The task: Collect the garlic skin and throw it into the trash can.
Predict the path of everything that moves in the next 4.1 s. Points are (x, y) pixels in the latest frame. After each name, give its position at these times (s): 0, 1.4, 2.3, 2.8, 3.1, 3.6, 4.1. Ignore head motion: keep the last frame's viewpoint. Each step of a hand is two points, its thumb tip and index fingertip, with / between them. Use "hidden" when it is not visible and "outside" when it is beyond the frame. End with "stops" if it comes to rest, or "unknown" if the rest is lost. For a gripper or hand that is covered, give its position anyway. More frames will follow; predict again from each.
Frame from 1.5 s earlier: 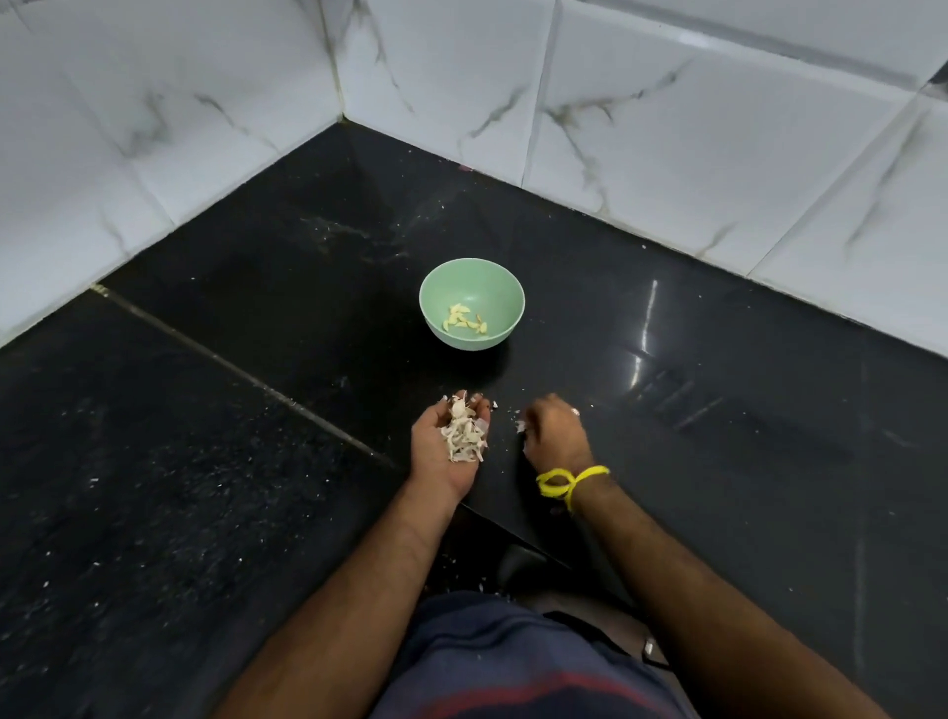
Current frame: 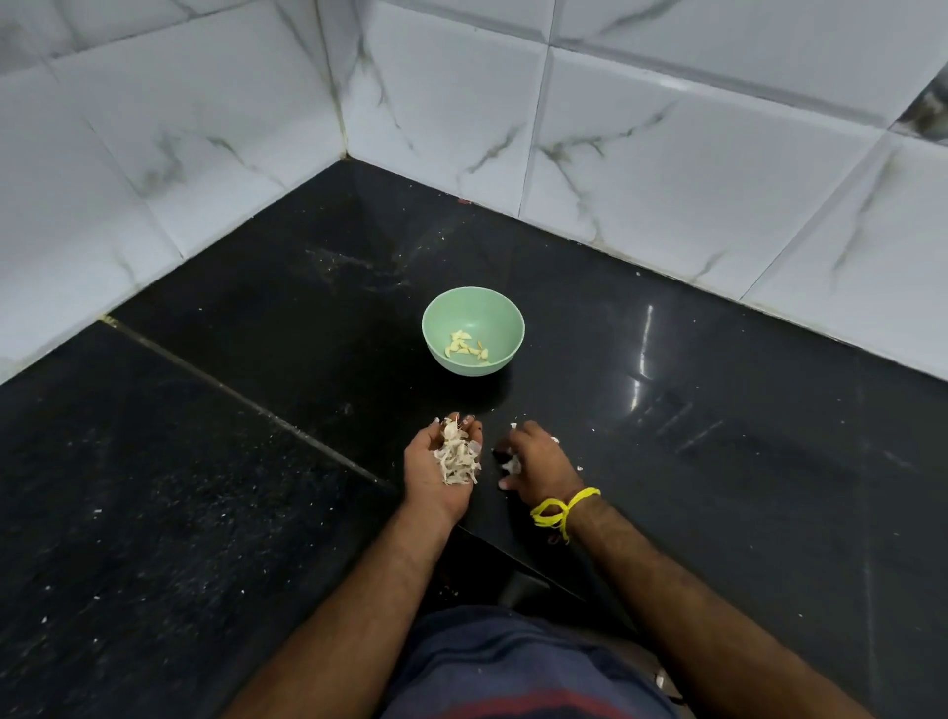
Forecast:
handful of garlic skins: (456, 455) (474, 463) (466, 460) (465, 466) (465, 470) (461, 475) (440, 468)
left hand: (448, 421)/(462, 417) (469, 438)/(491, 427) (460, 424)/(476, 420) (459, 430)/(474, 425) (457, 435)/(473, 431) (449, 441)/(467, 435) (430, 432)/(446, 424)
right hand: (504, 488)/(503, 453) (465, 432)/(458, 427) (566, 444)/(551, 443) (596, 460)/(581, 450) (537, 463)/(522, 461) (506, 432)/(504, 436) (465, 437)/(471, 439)

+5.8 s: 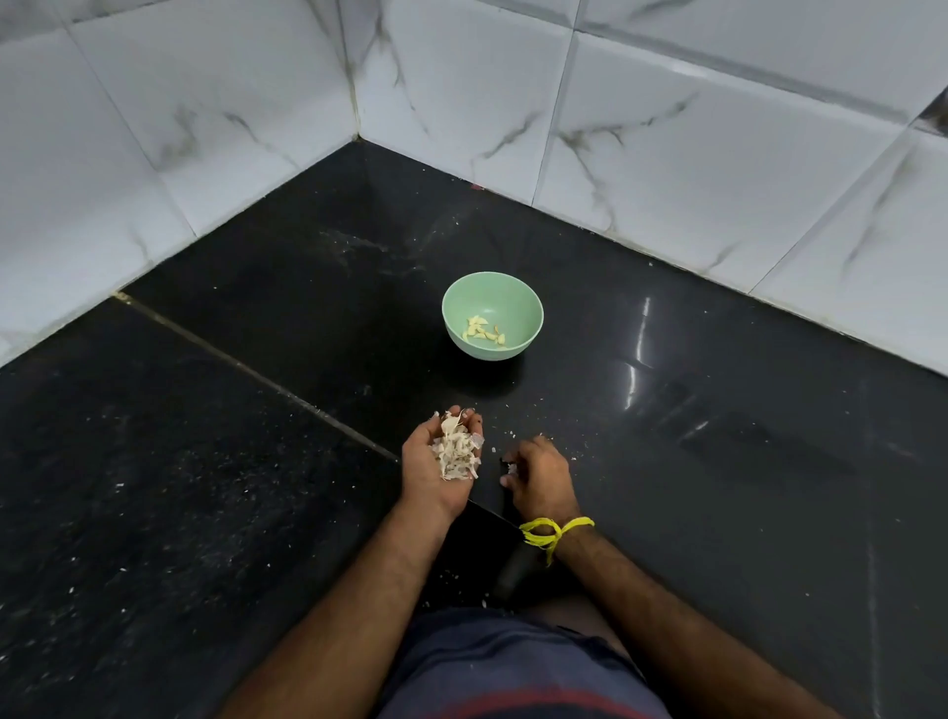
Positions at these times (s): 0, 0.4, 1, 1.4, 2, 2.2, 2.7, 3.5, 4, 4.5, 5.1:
handful of garlic skins: (458, 449) (459, 449) (478, 452) (475, 453) (454, 439) (451, 443) (452, 460) (456, 469) (448, 461) (442, 471) (468, 477)
left hand: (448, 415)/(464, 410) (449, 416)/(463, 412) (470, 420)/(495, 413) (472, 427)/(491, 417) (438, 413)/(455, 403) (439, 418)/(455, 406) (440, 432)/(457, 420) (448, 439)/(462, 429) (440, 430)/(455, 423) (435, 443)/(450, 433) (459, 444)/(481, 435)
right hand: (509, 483)/(506, 463) (529, 452)/(517, 445) (487, 421)/(465, 418) (472, 415)/(455, 409) (533, 402)/(525, 396) (511, 420)/(498, 418) (499, 433)/(492, 437) (497, 491)/(496, 482) (541, 416)/(527, 412) (498, 493)/(483, 490) (471, 453)/(457, 441)

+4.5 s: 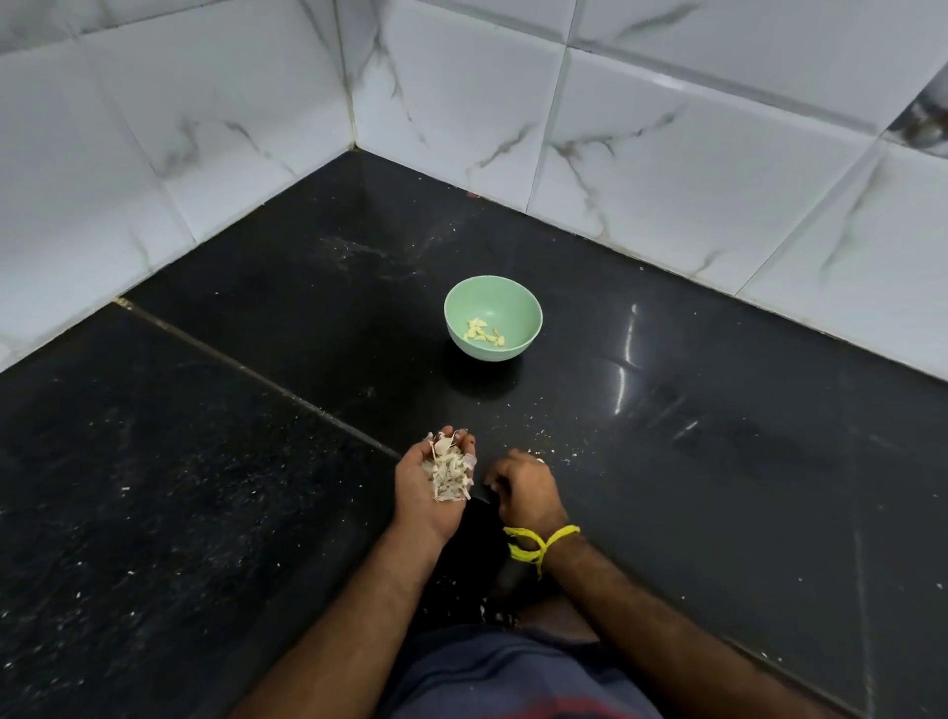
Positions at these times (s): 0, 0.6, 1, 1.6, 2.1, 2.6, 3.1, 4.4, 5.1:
handful of garlic skins: (449, 468) (476, 473) (469, 470) (471, 512) (467, 545) (478, 542) (466, 553) (486, 551) (483, 562)
left hand: (441, 441)/(457, 431) (465, 442)/(487, 432) (460, 436)/(476, 430) (465, 474)/(482, 469) (458, 508)/(473, 495) (465, 506)/(481, 500) (456, 518)/(472, 511) (473, 521)/(489, 516) (469, 537)/(486, 529)
right hand: (503, 490)/(489, 487) (480, 448)/(467, 436) (548, 413)/(531, 409) (540, 436)/(527, 434) (506, 446)/(489, 446) (518, 482)/(510, 490) (522, 496)/(502, 489) (518, 484)/(501, 485) (508, 517)/(492, 524)

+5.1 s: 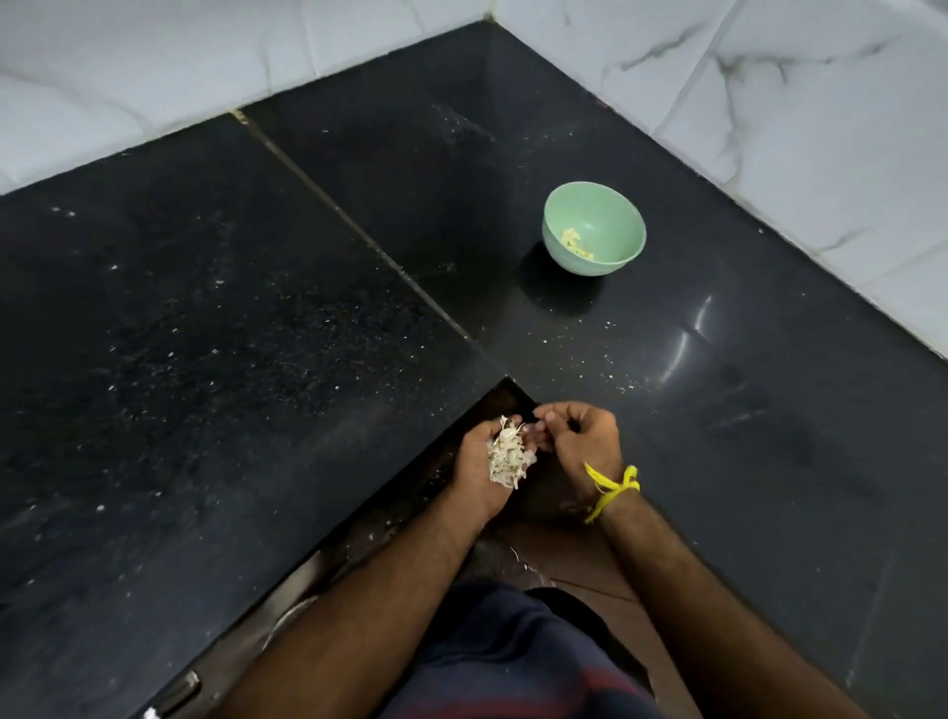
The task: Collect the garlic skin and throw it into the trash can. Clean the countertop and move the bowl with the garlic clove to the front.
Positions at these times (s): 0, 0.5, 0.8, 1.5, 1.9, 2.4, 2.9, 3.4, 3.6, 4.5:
handful of garlic skins: (510, 455) (495, 542) (484, 614) outside (302, 704) (302, 707) (302, 707) (302, 707) (302, 707) hidden
left hand: (505, 427)/(524, 424) (490, 520)/(511, 509) (484, 591)/(504, 573) outside/(341, 688) outside/(294, 700) outside/(278, 699) (275, 708)/(279, 715) outside outside (368, 657)/(347, 658)
right hand: (551, 418)/(535, 418) (532, 499)/(515, 499) (523, 574)/(506, 575) (367, 698)/(354, 694) outside (330, 700)/(316, 688) (286, 715)/(285, 708) outside outside (432, 602)/(417, 602)

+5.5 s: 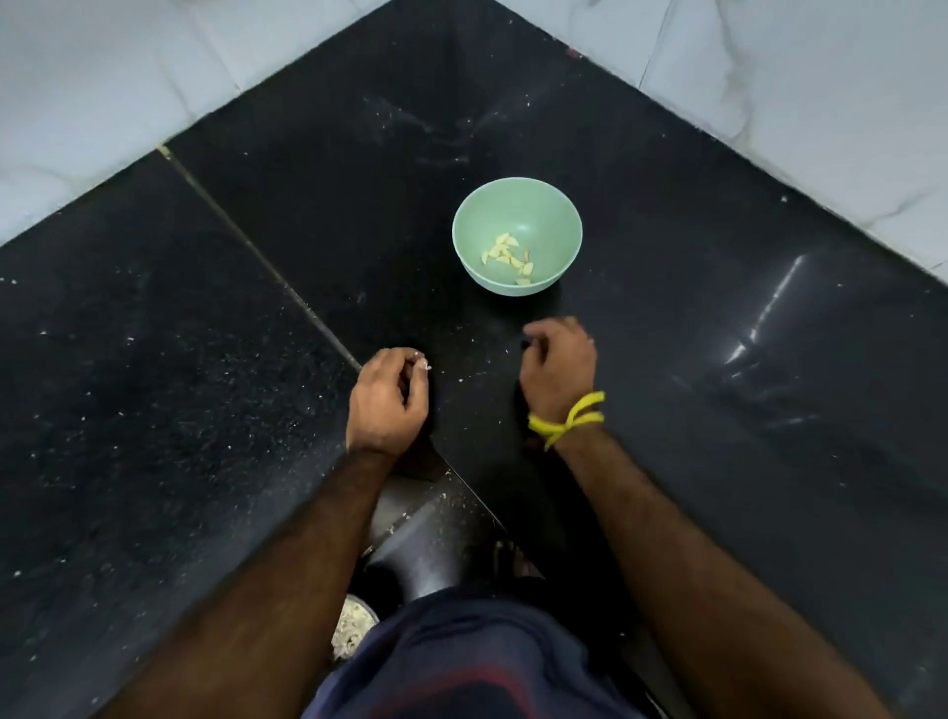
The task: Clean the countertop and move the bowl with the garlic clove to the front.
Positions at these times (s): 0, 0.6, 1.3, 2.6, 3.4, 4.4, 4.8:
left hand: (416, 366)/(417, 364) (411, 361)/(417, 355) (419, 374)/(429, 358) (422, 476)/(430, 466) (438, 474)/(450, 476) (295, 608)/(305, 602) (226, 669)/(230, 672)
right hand: (536, 349)/(525, 338) (469, 364)/(461, 366) (493, 385)/(480, 380) (513, 416)/(495, 411) (561, 425)/(545, 416) (274, 594)/(263, 595) (197, 677)/(190, 685)

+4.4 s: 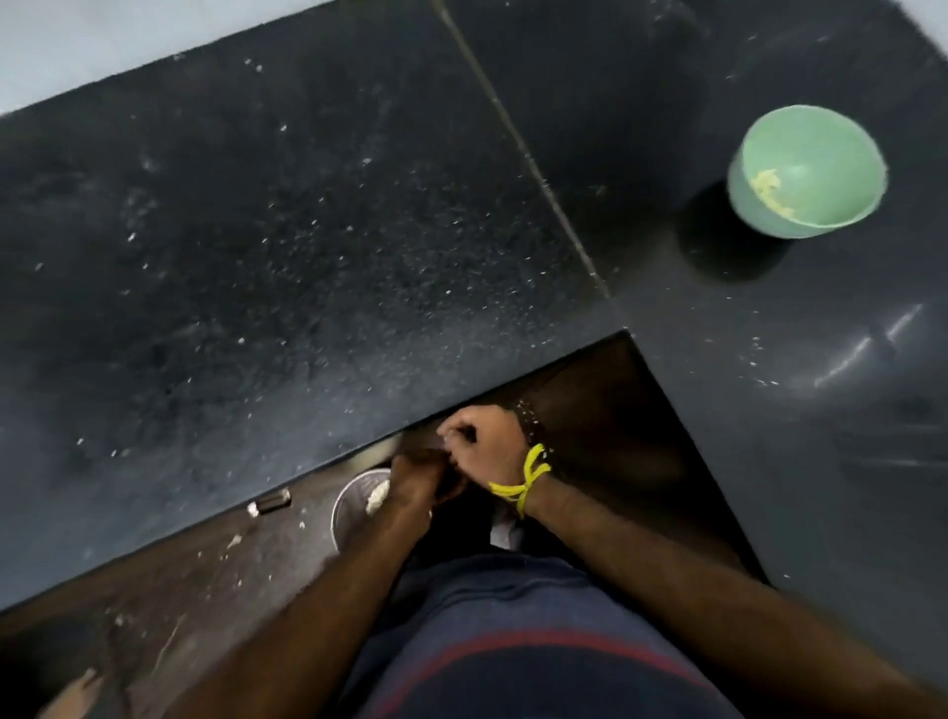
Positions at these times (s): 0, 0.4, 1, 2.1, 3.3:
green bowl with garlic cloves: (807, 170) (807, 170) (807, 170) (794, 176) (731, 285)
left hand: (449, 461)/(463, 458) (369, 492)/(366, 496) (567, 382)/(560, 387) (683, 253)/(671, 251) (688, 228)/(684, 239)
right hand: (457, 439)/(444, 437) (371, 486)/(358, 491) (578, 309)/(589, 346) (866, 197)/(849, 222) (815, 275)/(803, 279)

